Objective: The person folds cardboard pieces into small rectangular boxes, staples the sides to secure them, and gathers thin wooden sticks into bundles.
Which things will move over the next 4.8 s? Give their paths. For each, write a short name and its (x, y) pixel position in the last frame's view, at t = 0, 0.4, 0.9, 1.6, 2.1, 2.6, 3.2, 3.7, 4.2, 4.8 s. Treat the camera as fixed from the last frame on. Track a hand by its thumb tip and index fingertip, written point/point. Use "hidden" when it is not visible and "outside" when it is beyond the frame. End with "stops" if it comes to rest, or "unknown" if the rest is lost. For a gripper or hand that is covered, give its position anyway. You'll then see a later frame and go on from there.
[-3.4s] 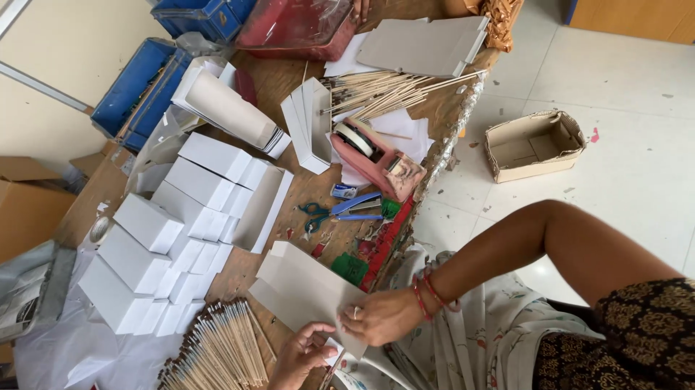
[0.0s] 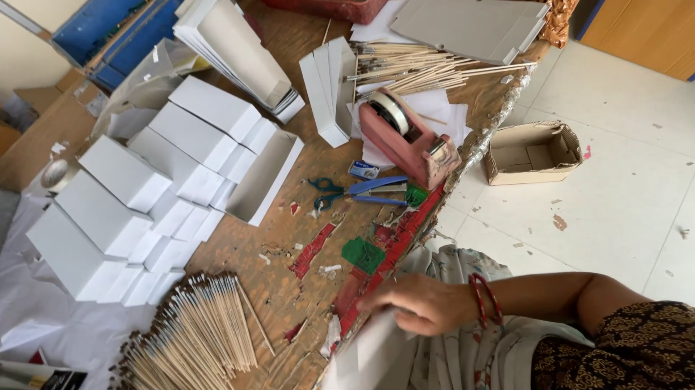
blue stapler: (378, 191) (378, 191) (378, 191) (378, 191) (378, 191) (378, 191) (372, 251) (434, 265) (440, 298) (427, 333)
white cardboard box: (364, 355) (361, 290) (365, 328) (359, 339) (374, 338) (376, 340) (374, 341) (374, 332) (369, 335) (381, 351)
right hand: (392, 317)/(368, 310) (378, 299)/(366, 274) (366, 283)/(339, 270) (358, 312)/(339, 299) (379, 316)/(364, 308) (383, 323)/(359, 309) (374, 267)/(351, 239) (408, 315)/(383, 274) (390, 316)/(380, 297) (387, 353)/(372, 332)

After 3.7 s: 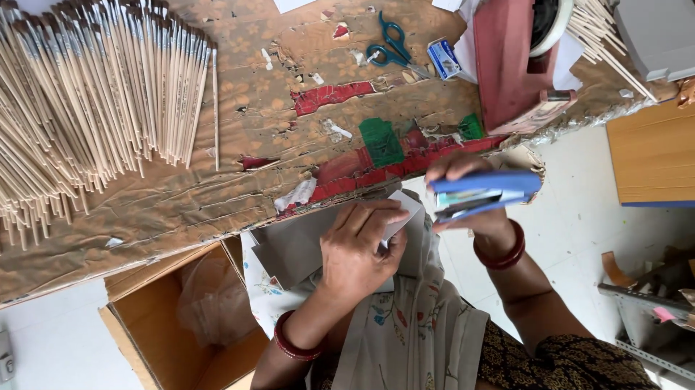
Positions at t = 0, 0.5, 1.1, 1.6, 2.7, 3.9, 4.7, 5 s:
blue stapler: (483, 195) (469, 228) (446, 252) (409, 101) (430, 109) (434, 238) (429, 247) (430, 239)
white cardboard box: (397, 222) (401, 222) (384, 243) (277, 170) (370, 227) (375, 232) (375, 232) (374, 238)
left hand: (396, 225)/(399, 215) (420, 251)/(405, 217) (405, 255)/(385, 201) (261, 273)/(208, 272) (372, 225)/(369, 218) (378, 234)/(377, 225) (390, 250)/(370, 207) (391, 251)/(368, 201)
right hand: (440, 226)/(449, 172) (413, 215)/(429, 193) (395, 248)/(402, 221) (430, 139)/(439, 98) (397, 211)/(384, 189) (394, 225)/(406, 206) (380, 237)/(394, 216) (383, 239)/(392, 217)

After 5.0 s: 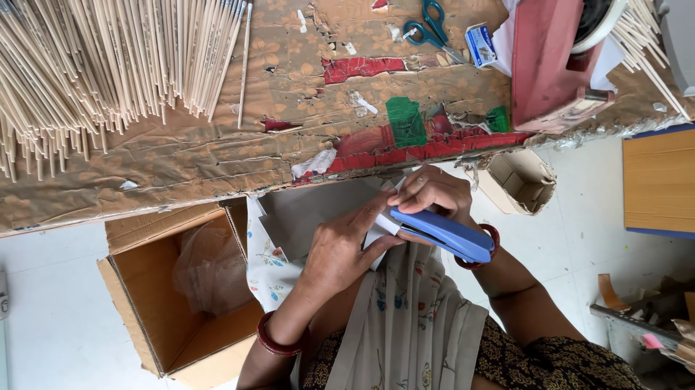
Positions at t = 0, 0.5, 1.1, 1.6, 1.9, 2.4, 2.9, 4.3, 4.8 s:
blue stapler: (442, 234) (429, 104) (439, 89) (439, 89) (439, 89) (439, 89) (439, 89) (511, 214) (486, 221)
white cardboard box: (384, 225) (308, 82) (309, 15) stops
white cardboard box: hidden hidden (330, 218) (400, 149) (441, 158) (354, 176) (381, 188) (425, 199) (430, 201)
left hand: (400, 241)/(385, 187) (282, 178)/(239, 154) (303, 181)/(294, 163) (379, 219)/(380, 179) (392, 196)/(359, 195) (355, 181)/(342, 179) (411, 203)/(365, 164) (419, 203)/(426, 188) (428, 217)/(428, 190)
right hand: (394, 228)/(407, 206) (413, 152)/(416, 136) (344, 187)/(341, 177) (407, 182)/(421, 142) (430, 191)/(450, 151) (394, 204)/(392, 181) (412, 168)/(403, 132) (446, 220)/(479, 183) (437, 194)/(466, 182)

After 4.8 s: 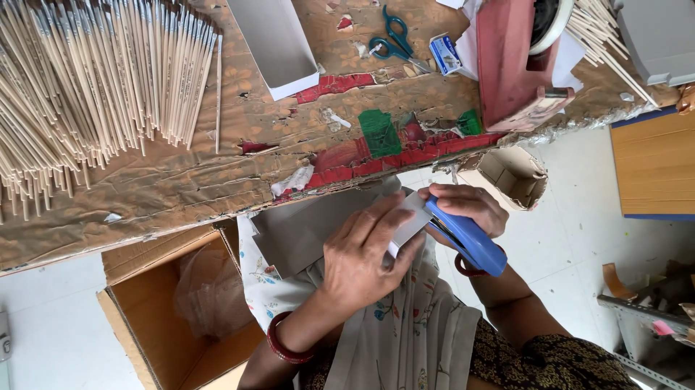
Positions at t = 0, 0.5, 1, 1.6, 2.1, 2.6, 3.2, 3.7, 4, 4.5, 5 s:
blue stapler: (465, 235) (457, 251) (424, 110) (422, 111) (422, 111) (420, 109) (427, 227) (432, 229) (430, 235) (429, 104) (429, 104)
white cardboard box: (408, 222) (402, 221) (350, 230) (360, 212) (367, 217) (374, 220) (377, 222) (375, 221) (381, 225) (268, 82) (287, 41)
left hand: (409, 237)/(405, 213) (408, 253)/(401, 207) (320, 233)/(302, 214) (385, 246)/(356, 215) (374, 228)/(361, 218) (365, 229)/(366, 219) (373, 231)/(367, 223) (386, 248)/(371, 204) (393, 246)/(372, 194) (273, 189)/(232, 183) (294, 207)/(289, 191)
right hand: (417, 211)/(443, 199) (407, 239)/(424, 216) (408, 158)/(430, 101) (384, 202)/(378, 188) (383, 211)/(376, 189) (425, 131)/(437, 100) (381, 213)/(393, 199) (379, 224)/(395, 201) (380, 229)/(391, 209) (389, 177)/(386, 169) (322, 213)/(319, 198)

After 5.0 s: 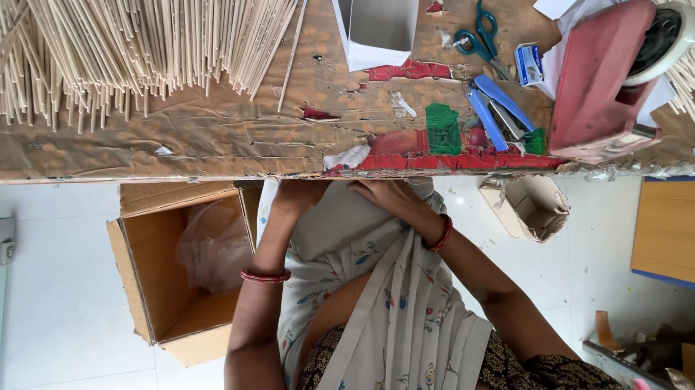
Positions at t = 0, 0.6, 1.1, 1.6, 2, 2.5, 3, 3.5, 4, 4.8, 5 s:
blue stapler: (498, 112) (498, 112) (498, 112) (498, 112) (498, 112) (498, 112) (594, 110) (503, 232) (527, 212) (530, 97) (531, 90)
white cardboard box: (339, 219) (393, 199) (346, 189) (389, 187) (398, 190) (405, 195) (423, 194) (428, 203) (425, 200) (357, 183) (450, 155)
left hand: (324, 178)/(323, 160) (376, 234)/(382, 223) (385, 208)/(378, 198) (438, 201)/(410, 160) (439, 218)/(412, 196) (435, 198)/(441, 184) (428, 201)/(439, 186) (439, 209)/(447, 198) (446, 236)/(455, 182) (283, 182)/(250, 134) (391, 231)/(388, 200)
right hand: (352, 192)/(353, 176) (446, 182)/(463, 153) (395, 213)/(398, 202) (463, 181)/(452, 155) (460, 192)/(447, 174) (464, 187)/(462, 162) (550, 158)/(541, 121) (453, 203)/(482, 186) (456, 199)/(486, 175) (509, 130)/(543, 95) (491, 144)/(515, 108)

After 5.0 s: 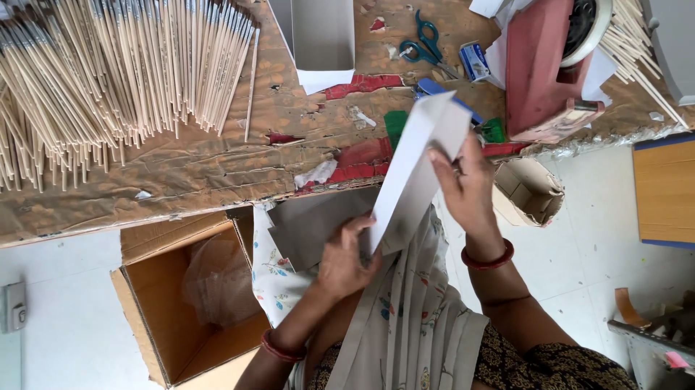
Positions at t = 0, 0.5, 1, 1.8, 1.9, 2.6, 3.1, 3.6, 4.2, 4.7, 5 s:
blue stapler: (445, 95) (445, 95) (445, 95) (438, 234) (440, 232) (434, 231) (440, 111) stops
white cardboard box: (418, 168) (372, 218) (379, 215) (398, 220) (400, 221) (388, 226) (349, 43) (450, 49) stops
white cardboard box: hidden hidden hidden hidden hidden hidden hidden (324, 234) (436, 186) (364, 203) (380, 202)
left hand: (369, 248)/(358, 220) (386, 231)/(367, 218) (375, 215)/(378, 205) (394, 226)/(394, 215) (396, 233)/(392, 213) (400, 242)/(384, 190) (319, 156)/(280, 133) (298, 199)/(291, 182) (391, 233)/(403, 177) (372, 210)/(356, 198) (397, 213)/(356, 188)
right hand: (439, 154)/(453, 120) (395, 206)/(383, 195) (414, 191)/(412, 165) (406, 213)/(422, 201) (404, 210)/(423, 200) (389, 228)/(402, 207) (403, 183)/(397, 174) (337, 205)/(340, 197) (396, 198)/(422, 159) (386, 217)/(383, 204) (404, 190)/(394, 159)

